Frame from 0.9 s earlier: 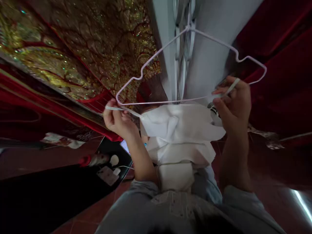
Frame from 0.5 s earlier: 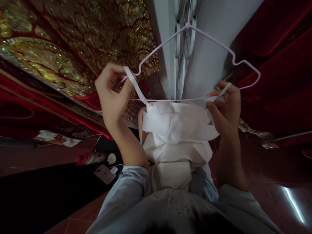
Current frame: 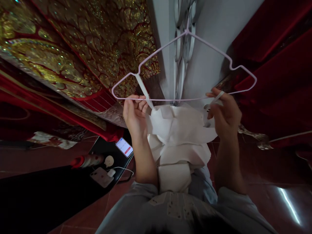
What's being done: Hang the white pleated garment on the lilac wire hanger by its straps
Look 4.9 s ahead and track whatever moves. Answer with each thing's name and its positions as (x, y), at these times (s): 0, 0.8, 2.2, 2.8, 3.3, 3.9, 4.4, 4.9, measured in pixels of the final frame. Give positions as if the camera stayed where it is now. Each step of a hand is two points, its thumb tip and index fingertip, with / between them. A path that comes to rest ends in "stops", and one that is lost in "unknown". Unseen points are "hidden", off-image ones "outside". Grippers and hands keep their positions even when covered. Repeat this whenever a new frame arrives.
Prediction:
left hand: (128, 97)/(136, 99) (129, 96)/(136, 102) (132, 100)/(137, 108) (131, 101)/(135, 102) (125, 90)/(112, 77) (132, 94)/(139, 101) (135, 94)/(143, 105) (137, 94)/(146, 104)
right hand: (209, 106)/(212, 91) (236, 85)/(248, 71) (214, 92)/(212, 89) (195, 106)/(201, 94) (202, 108)/(214, 86) (196, 110)/(206, 90) (234, 83)/(243, 70) (250, 85)/(237, 73)

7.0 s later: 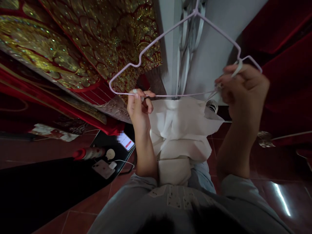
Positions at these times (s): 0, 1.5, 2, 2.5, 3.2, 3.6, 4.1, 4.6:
lilac wire hanger: (190, 64) (197, 61) (190, 64) (197, 63) (194, 62) (186, 61) (188, 63) (196, 63)
left hand: (136, 86)/(142, 97) (117, 71)/(126, 70) (117, 80)/(131, 93) (123, 82)/(135, 96) (97, 86)/(102, 77) (133, 84)/(143, 93) (135, 83)/(143, 97) (142, 93)/(145, 91)

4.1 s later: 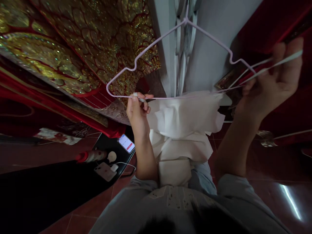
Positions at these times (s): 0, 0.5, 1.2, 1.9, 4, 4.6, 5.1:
white pleated garment with straps: (181, 131) (181, 137) (178, 136) (181, 133) (179, 133) (175, 136) (175, 134)
lilac wire hanger: (184, 66) (191, 66) (192, 67) (186, 68) (186, 65) (189, 65) (190, 65)
left hand: (134, 87)/(142, 99) (141, 96)/(144, 94) (126, 74)/(132, 80) (127, 90)/(132, 97) (129, 88)/(137, 98) (122, 101)/(123, 96) (138, 71)/(133, 78)
right hand: (266, 77)/(285, 53) (214, 97)/(213, 85) (212, 95)/(214, 84) (222, 83)/(240, 64) (254, 81)/(286, 49) (204, 105)/(212, 86) (198, 112)/(213, 88)

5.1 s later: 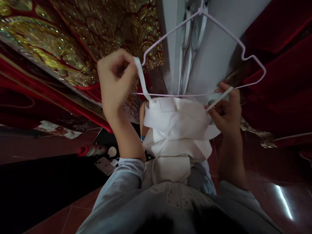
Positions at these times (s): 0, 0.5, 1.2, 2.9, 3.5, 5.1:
lilac wire hanger: (196, 61) (194, 61) (198, 61) (190, 59) (195, 58) (193, 60)
left hand: (144, 64)/(138, 71) (127, 84)/(135, 90) (131, 85)/(141, 92) (130, 87)/(140, 92) (132, 86)/(143, 92) (136, 78)/(142, 89)
right hand: (201, 110)/(218, 86) (224, 101)/(247, 84) (212, 98)/(215, 81) (218, 96)/(226, 80) (273, 108)/(289, 86) (240, 102)/(271, 77)

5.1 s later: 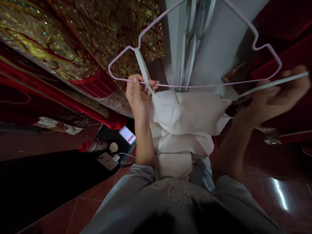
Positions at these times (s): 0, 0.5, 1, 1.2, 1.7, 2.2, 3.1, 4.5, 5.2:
lilac wire hanger: (198, 48) (195, 48) (207, 48) (197, 49) (202, 47) (197, 48) (203, 49) (191, 50) (195, 49)
left hand: (134, 71)/(141, 83) (131, 71)/(142, 83) (136, 73)/(148, 83) (143, 77)/(154, 85) (118, 63)/(127, 68) (134, 77)/(146, 88) (142, 81)/(150, 91) (111, 70)/(130, 88) (128, 76)/(142, 88)
right hand: (248, 96)/(285, 68) (226, 73)/(253, 50) (261, 69)/(257, 67) (195, 102)/(198, 86) (200, 97)/(202, 86) (221, 92)/(231, 74) (224, 87)/(224, 78) (253, 75)/(271, 66) (191, 104)/(194, 86)

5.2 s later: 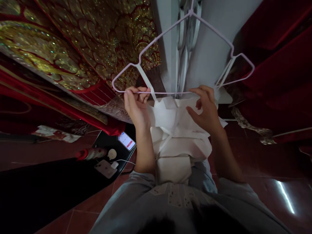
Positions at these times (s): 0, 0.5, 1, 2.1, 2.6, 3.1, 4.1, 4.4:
left hand: (126, 85)/(139, 95) (84, 80)/(99, 78) (126, 83)/(134, 92) (121, 94)/(119, 89) (109, 86)/(105, 80) (136, 67)/(131, 61) (120, 77)/(132, 89) (142, 89)/(150, 94)
right hand: (186, 108)/(188, 92) (191, 103)/(191, 89) unknown

